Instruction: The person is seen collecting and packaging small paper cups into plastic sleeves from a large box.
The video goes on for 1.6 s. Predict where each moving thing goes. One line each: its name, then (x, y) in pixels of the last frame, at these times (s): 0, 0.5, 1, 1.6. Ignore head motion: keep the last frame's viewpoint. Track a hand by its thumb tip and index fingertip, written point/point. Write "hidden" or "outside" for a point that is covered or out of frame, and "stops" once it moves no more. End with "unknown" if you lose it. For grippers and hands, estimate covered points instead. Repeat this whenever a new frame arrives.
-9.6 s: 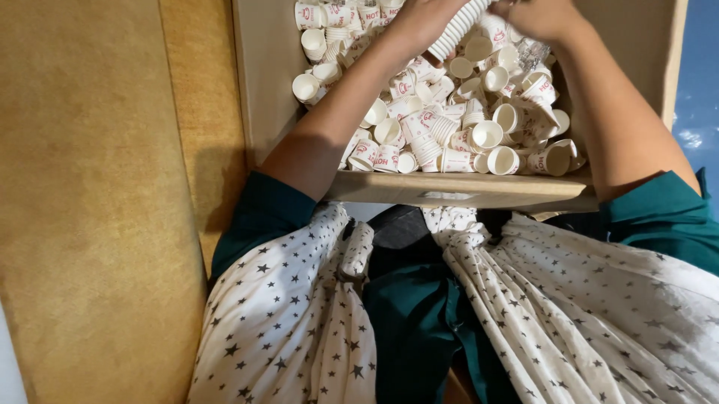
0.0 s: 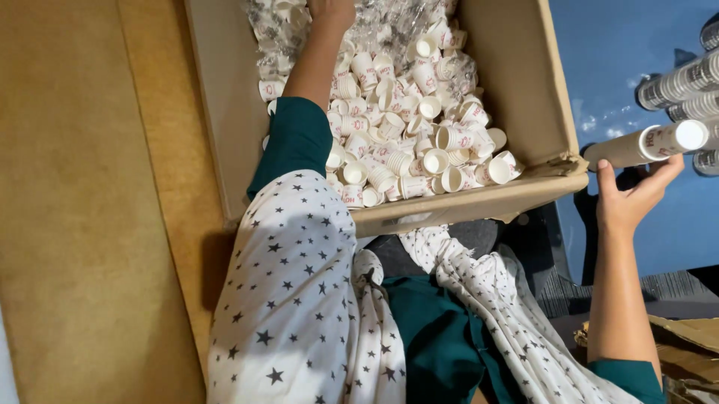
clear plastic sleeve: hidden hidden (568, 125) (582, 163)
right hand: (602, 171)/(666, 148) (639, 167)/(676, 153) (685, 127)/(699, 122) (600, 111)/(593, 116)

